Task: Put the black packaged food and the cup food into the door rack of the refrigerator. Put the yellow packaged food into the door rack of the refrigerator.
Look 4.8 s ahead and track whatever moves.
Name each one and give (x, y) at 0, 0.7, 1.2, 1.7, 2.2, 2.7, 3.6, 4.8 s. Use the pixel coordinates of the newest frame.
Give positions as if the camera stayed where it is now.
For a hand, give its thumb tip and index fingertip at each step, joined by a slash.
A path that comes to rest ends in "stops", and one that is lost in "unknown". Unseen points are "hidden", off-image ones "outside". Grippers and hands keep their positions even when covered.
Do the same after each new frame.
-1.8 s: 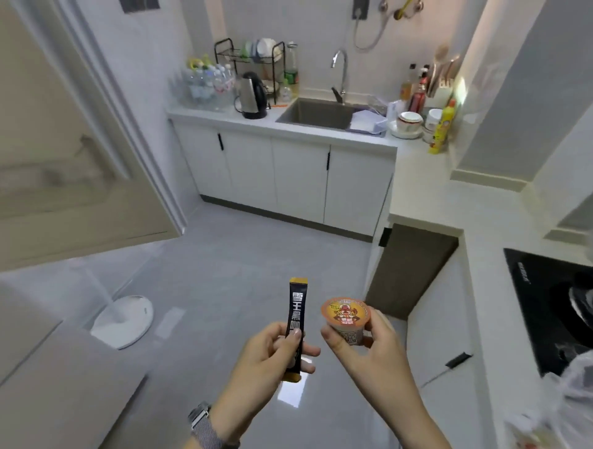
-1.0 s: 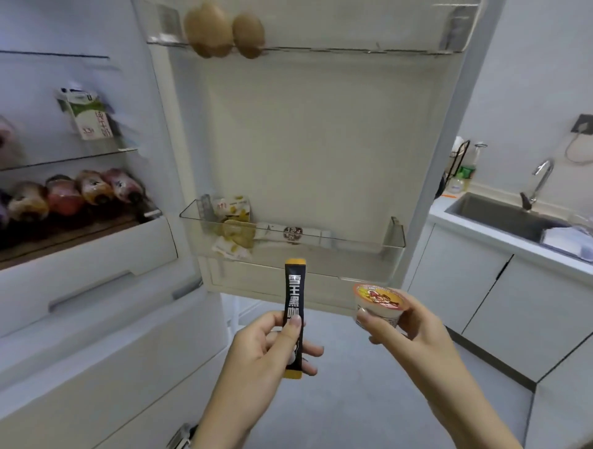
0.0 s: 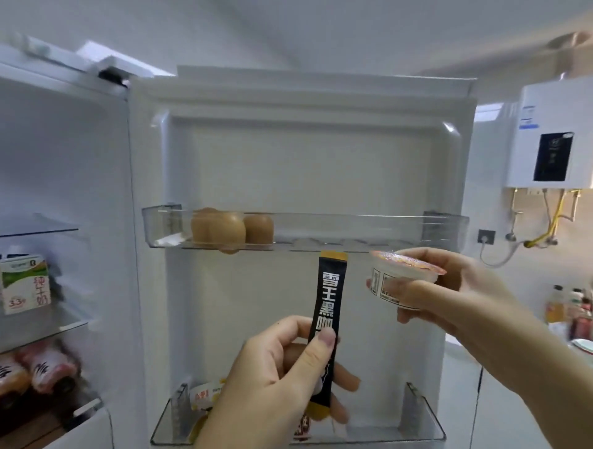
black stick packet: (327, 333) (309, 249) (307, 231) (326, 210) (360, 289) (290, 418) hidden hidden
small food cup with orange lid: (403, 279) (406, 221) (411, 230) (408, 234) (408, 234) (408, 234) (408, 234) hidden
left hand: (333, 335)/(340, 338) (313, 240)/(323, 254) (313, 225)/(322, 237) (337, 215)/(349, 229) (306, 378)/(301, 383) (259, 419)/(253, 419) outside unknown
right hand: (388, 307)/(376, 271) (380, 214)/(401, 212) (387, 229)/(410, 219) (306, 196)/(307, 204) (341, 280)/(342, 286) (289, 425)/(284, 408) outside unknown

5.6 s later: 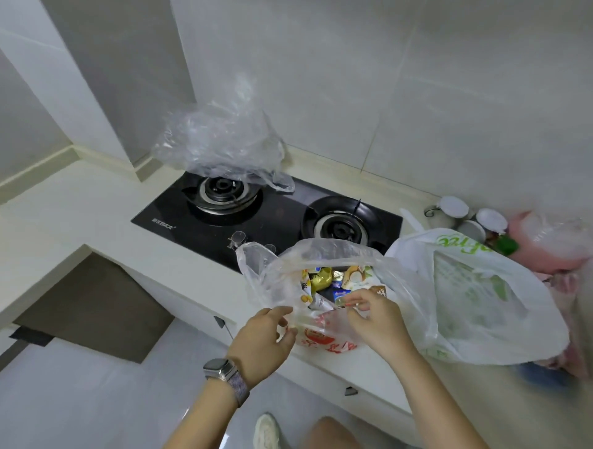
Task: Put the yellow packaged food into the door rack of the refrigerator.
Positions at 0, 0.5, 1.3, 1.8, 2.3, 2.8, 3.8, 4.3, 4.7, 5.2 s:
yellow and white chestnut packet: hidden hidden (310, 291) (330, 287) (330, 290) (291, 262) (189, 404) hidden hidden hidden
yellow and white chestnut packet: hidden hidden hidden (345, 304) (339, 322) (324, 283) (238, 330) outside hidden hidden
left hand: (297, 323)/(295, 300) (284, 309)/(285, 298) (272, 305)/(272, 293) (290, 299)/(291, 290) (325, 272)/(332, 284) (306, 268)/(306, 265) (179, 402)/(197, 392) unknown
right hand: (350, 309)/(342, 299) (312, 297)/(312, 293) (314, 290)/(318, 296) (355, 282)/(352, 296) (345, 290)/(341, 310) (343, 281)/(318, 294) (237, 348)/(223, 331) outside unknown

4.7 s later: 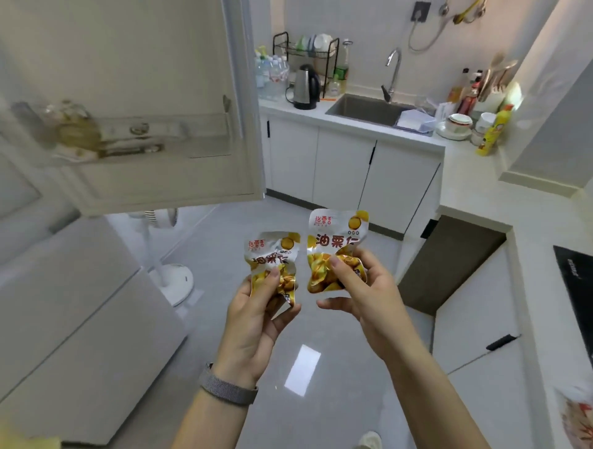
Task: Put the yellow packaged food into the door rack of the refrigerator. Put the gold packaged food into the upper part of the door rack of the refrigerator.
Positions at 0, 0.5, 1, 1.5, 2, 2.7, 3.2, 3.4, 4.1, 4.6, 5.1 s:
yellow and white chestnut packet: (272, 267) (160, 253) (108, 169) (44, 113) (1, 45) (68, 115) (81, 133) (83, 131) (84, 128) hidden hidden
yellow and white chestnut packet: (336, 250) (214, 220) (156, 144) (84, 110) (43, 49) (95, 111) (112, 137) (113, 137) (117, 140) hidden hidden
left hand: (278, 270)/(282, 263) (166, 253)/(169, 247) (100, 171)/(116, 168) (94, 124)/(74, 113) (36, 65)/(32, 59) (10, 107)/(15, 109) (72, 155)/(83, 162) (75, 158)/(86, 165) (191, 188)/(199, 189) (335, 225)/(345, 215) (498, 323)/(520, 303)
right hand: (331, 258)/(333, 245) (208, 229)/(211, 219) (151, 143)/(149, 151) (76, 108)/(75, 102) (30, 39)/(30, 25) (84, 102)/(93, 104) (94, 126)/(125, 125) (99, 130)/(120, 123) (210, 110)/(222, 116) (369, 228)/(380, 221) (541, 355)/(574, 353)

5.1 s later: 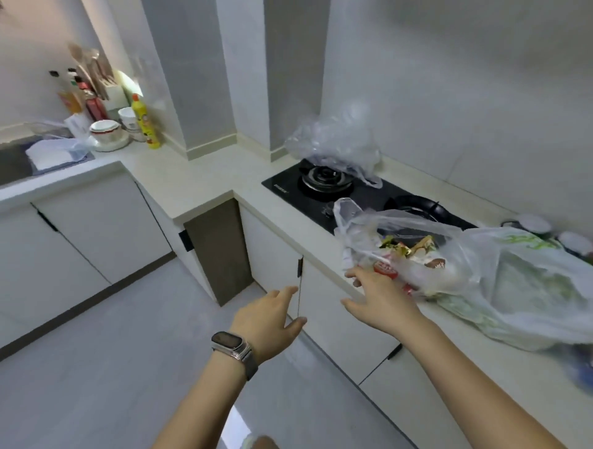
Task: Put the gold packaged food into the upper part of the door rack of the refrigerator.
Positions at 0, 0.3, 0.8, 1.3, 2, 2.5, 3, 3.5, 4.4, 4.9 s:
gold foil packet: (398, 248) (398, 248) (398, 248) (386, 247) (389, 248) (373, 225) (365, 222) (347, 218) stops
white stick packet with brown logo: hidden hidden (391, 260) (391, 260) (390, 238) (399, 204) (414, 150) stops
left hand: (310, 309)/(302, 275) (348, 280)/(345, 255) (348, 249)/(349, 245) (355, 239)/(357, 238) (347, 231)/(347, 229) (373, 218)/(373, 227) (370, 211)/(376, 223) (353, 209)/(357, 216) (350, 205)/(349, 220) (351, 205)/(353, 223)
right hand: (341, 295)/(345, 270) (392, 275)/(393, 259) (406, 253)/(404, 249) (393, 244)/(398, 252) (383, 235)/(385, 249) (375, 220)/(369, 222) (365, 229)/(366, 205) (404, 239)/(391, 227) (371, 260)/(379, 263) (390, 249)/(398, 248)

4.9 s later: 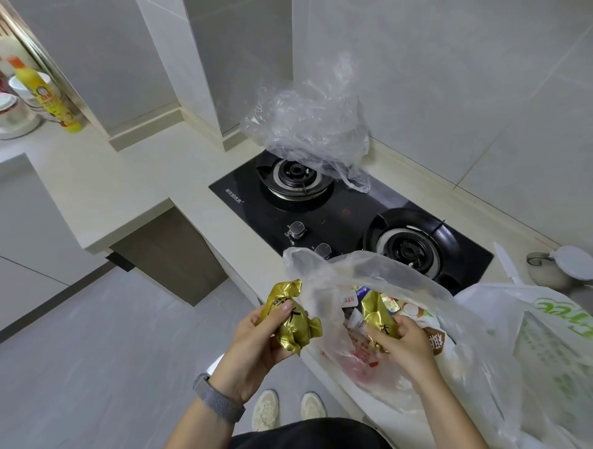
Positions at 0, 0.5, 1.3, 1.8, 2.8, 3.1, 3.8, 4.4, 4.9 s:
gold foil packet: (290, 318) (284, 329) outside hidden hidden hidden hidden hidden hidden
gold foil packet: (378, 317) (357, 315) outside hidden hidden hidden hidden hidden hidden
left hand: (290, 303)/(301, 312) (284, 316)/(293, 322) outside unknown
right hand: (364, 329)/(376, 323) (345, 331)/(342, 319) outside unknown

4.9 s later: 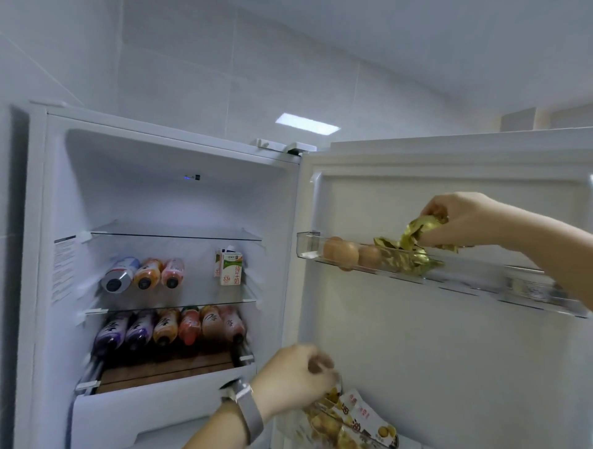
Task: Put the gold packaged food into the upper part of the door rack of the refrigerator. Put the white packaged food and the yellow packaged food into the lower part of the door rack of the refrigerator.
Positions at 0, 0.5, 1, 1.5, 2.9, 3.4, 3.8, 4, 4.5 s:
gold foil packet: (426, 235) (450, 262) (453, 266) (453, 266) hidden hidden hidden hidden hidden
left hand: (338, 370)/(337, 366) (353, 410)/(350, 395) outside/(407, 438) outside unknown
right hand: (416, 241)/(419, 224) (443, 255)/(433, 253) (537, 274)/(530, 261) outside unknown

